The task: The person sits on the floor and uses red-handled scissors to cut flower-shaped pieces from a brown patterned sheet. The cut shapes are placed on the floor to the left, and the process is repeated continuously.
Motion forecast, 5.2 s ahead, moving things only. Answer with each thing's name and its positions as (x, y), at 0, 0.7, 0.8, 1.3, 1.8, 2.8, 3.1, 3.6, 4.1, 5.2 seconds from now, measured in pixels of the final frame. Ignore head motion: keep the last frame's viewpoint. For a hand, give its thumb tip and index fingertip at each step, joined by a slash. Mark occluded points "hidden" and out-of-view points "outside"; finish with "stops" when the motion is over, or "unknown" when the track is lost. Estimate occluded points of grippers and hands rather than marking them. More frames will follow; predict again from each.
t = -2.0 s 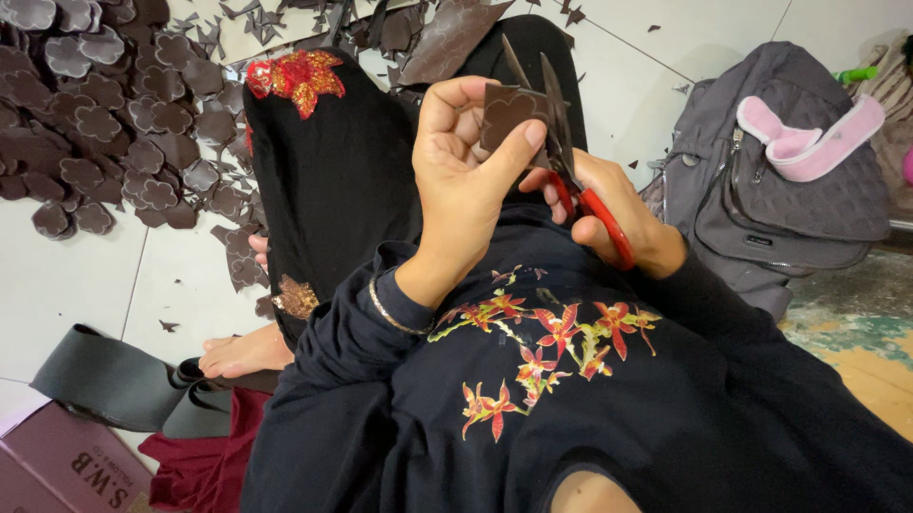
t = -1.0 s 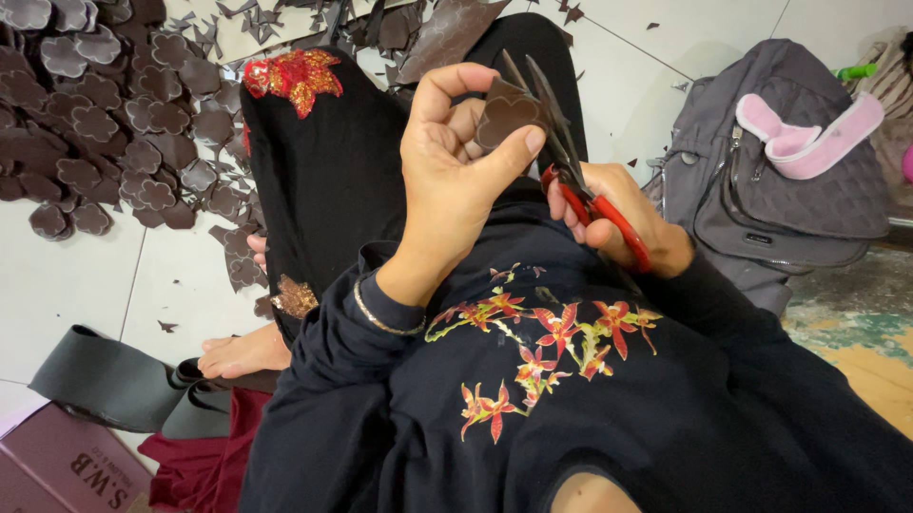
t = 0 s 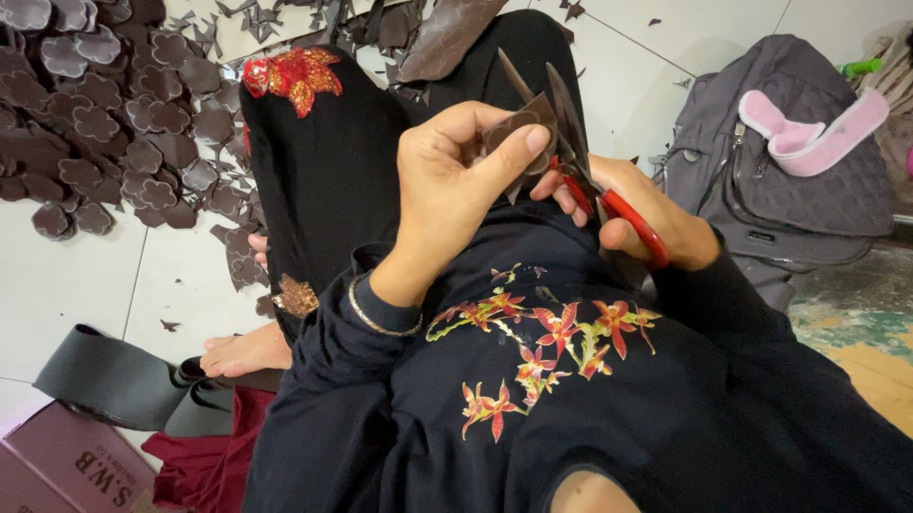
red-handled scissors: (578, 164) (572, 176) (573, 175) (588, 158) (578, 173) (610, 90) (564, 128) (541, 148) (546, 146) (559, 153)
small brown flower-shaped piece: (519, 138) (510, 154) (510, 155) (504, 146) (500, 153) (524, 128) (493, 104) (498, 109) stops
left hand: (533, 132)/(532, 136) (532, 145)/(518, 159) (533, 146)/(518, 161) (527, 145)/(516, 153) (522, 155)/(510, 161) (530, 137)/(534, 105) (507, 112)/(499, 85) (509, 111)/(494, 92) (514, 116)/(497, 95) (511, 124)/(480, 79)
right hand: (626, 238)/(543, 197) (627, 247)/(584, 226) (625, 246)/(586, 226) (630, 230)/(582, 206) (613, 242)/(582, 215) (565, 132)/(565, 125) (572, 195)/(531, 136) (553, 218)/(508, 162) (573, 215)/(513, 170) (588, 220)/(563, 200)

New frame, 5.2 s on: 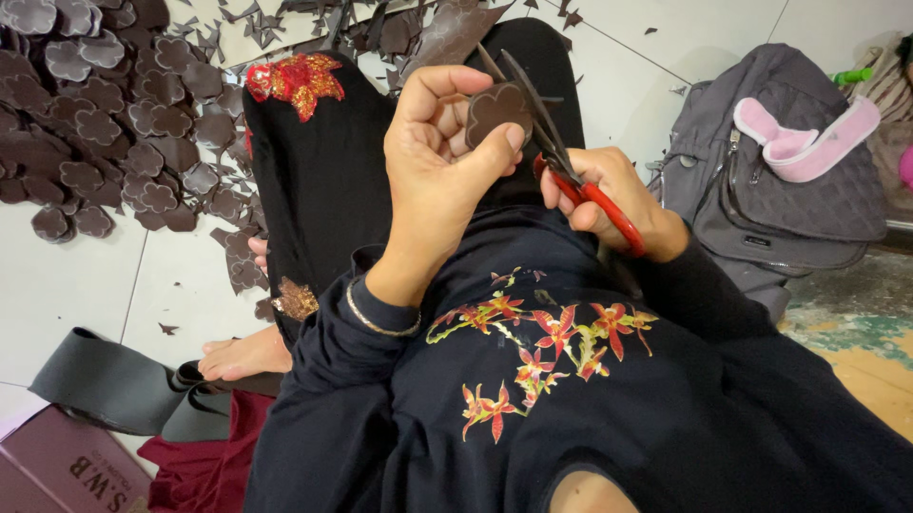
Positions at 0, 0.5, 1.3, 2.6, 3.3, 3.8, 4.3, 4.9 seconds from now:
red-handled scissors: (558, 158) (552, 157) (572, 118) (550, 117) (555, 115) (609, 90) (616, 69) (639, 63)
small brown flower-shaped piece: (499, 115) (505, 117) (476, 87) hidden hidden hidden hidden hidden
brown flower-patterned sheet: (451, 38) (451, 38) (451, 38) (451, 38) (475, 22) (554, 96) (530, 70) (544, 51)
left hand: (510, 129)/(480, 84) (517, 126)/(487, 89) (444, 81)/(461, 50) unknown
right hand: (587, 223)/(561, 204) (584, 222)/(539, 206) (596, 148)/(552, 182) (542, 116)/(531, 163) (566, 99)/(519, 148) (559, 128)/(556, 104) (575, 115)/(587, 95) (584, 98)/(602, 89)

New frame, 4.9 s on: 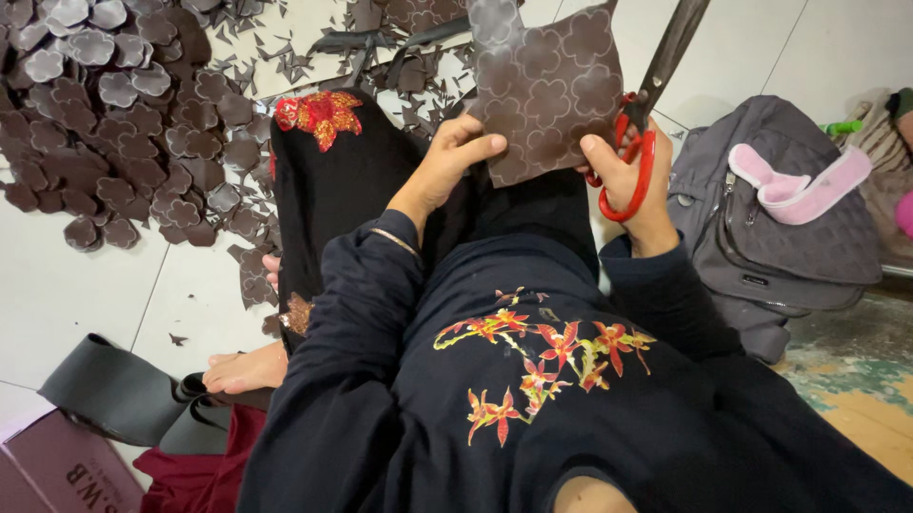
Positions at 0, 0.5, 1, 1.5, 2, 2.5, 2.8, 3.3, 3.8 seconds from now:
red-handled scissors: (638, 108) (624, 103) (584, 171) (555, 176) (555, 184) stops
brown flower-patterned sheet: (546, 94) (501, 58) (480, 53) (483, 58) (497, 67) (501, 75) stops
left hand: (510, 136)/(512, 136) (513, 119)/(517, 127) (488, 104)/(503, 102) (494, 106)/(499, 99) (502, 116)/(501, 105) (503, 121)/(498, 100) (503, 123)/(498, 103) (505, 125)/(499, 105) (508, 127)/(505, 110)
right hand: (586, 138)/(603, 131) (589, 137)/(595, 123) (573, 205)/(570, 202) (548, 213)/(553, 209) (555, 215)/(554, 224) (571, 207)/(553, 231) (572, 208)/(558, 233) (573, 207)/(568, 232) (572, 206)/(560, 231)

